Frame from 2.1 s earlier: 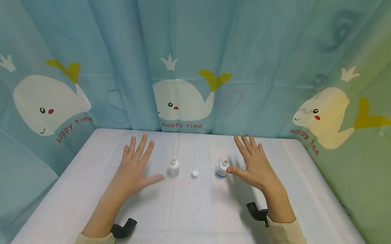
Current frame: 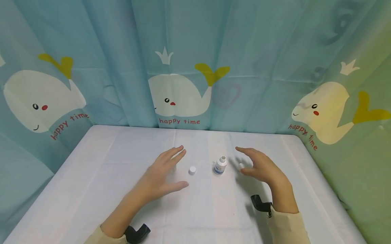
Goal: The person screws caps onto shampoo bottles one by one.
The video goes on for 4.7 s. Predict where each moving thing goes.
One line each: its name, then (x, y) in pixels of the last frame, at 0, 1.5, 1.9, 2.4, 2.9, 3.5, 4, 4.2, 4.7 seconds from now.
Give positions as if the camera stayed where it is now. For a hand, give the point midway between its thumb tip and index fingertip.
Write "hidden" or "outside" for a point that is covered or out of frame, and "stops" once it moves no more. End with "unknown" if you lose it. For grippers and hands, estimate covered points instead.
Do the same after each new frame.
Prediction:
white bottle with blue label: (221, 165) (221, 165) (221, 165) (221, 165) (221, 165) (221, 165) (221, 166) (219, 166) (210, 169)
white screw cap: (241, 166) (241, 166) (241, 166) (241, 166) (241, 166) (239, 167) (236, 161) (234, 160) (227, 162)
left hand: (186, 168) (214, 169) (218, 167) (220, 166) (222, 165) (223, 165) (223, 167) (221, 168) (213, 171)
right hand: (240, 160) (238, 165) (237, 167) (236, 168) (236, 169) (238, 169) (233, 163) (231, 162) (225, 164)

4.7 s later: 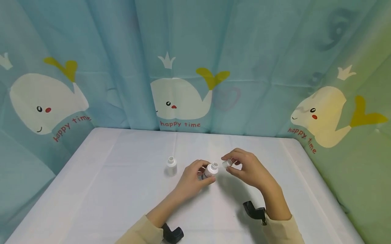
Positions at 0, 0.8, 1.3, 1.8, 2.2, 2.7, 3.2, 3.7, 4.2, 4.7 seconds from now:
white bottle with blue label: (211, 171) (202, 169) (200, 170) stops
white screw cap: (227, 163) (220, 163) (217, 163) (215, 164) (214, 165) (212, 165) stops
left hand: (214, 173) (205, 172) stops
right hand: (225, 166) (219, 166) (216, 166) (214, 166) (213, 166) (211, 167) (210, 167) stops

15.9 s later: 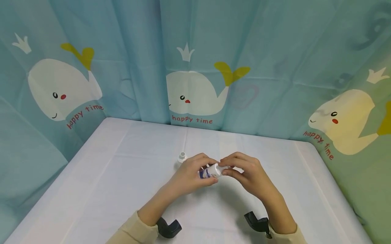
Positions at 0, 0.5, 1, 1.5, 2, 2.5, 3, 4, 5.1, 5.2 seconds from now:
white bottle with blue label: (211, 171) (211, 171) (213, 169) (211, 165) (221, 160) (228, 158) (231, 159) (233, 163) stops
white screw cap: (224, 168) (225, 167) (226, 164) (222, 157) (225, 151) (231, 146) (234, 150) (235, 155) stops
left hand: (218, 174) (218, 174) (219, 170) (218, 165) (224, 159) (230, 153) (233, 156) (234, 160) (232, 160) (230, 160)
right hand: (221, 172) (221, 172) (222, 170) (224, 159) (228, 160) (234, 154) (235, 155) (236, 159) (238, 157) (239, 154)

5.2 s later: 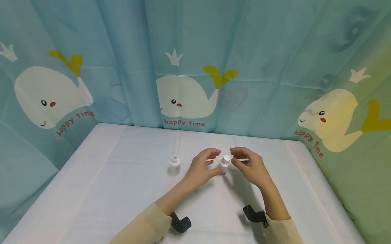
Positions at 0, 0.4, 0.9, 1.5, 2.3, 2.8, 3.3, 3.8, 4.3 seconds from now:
left hand: (222, 161) (199, 153) (173, 144) (176, 154) (178, 161) (178, 163) (178, 165) (177, 164) (179, 159)
right hand: (230, 156) (227, 152) (207, 153) (191, 165) (188, 174) (189, 177) (191, 179) (194, 178) (194, 171)

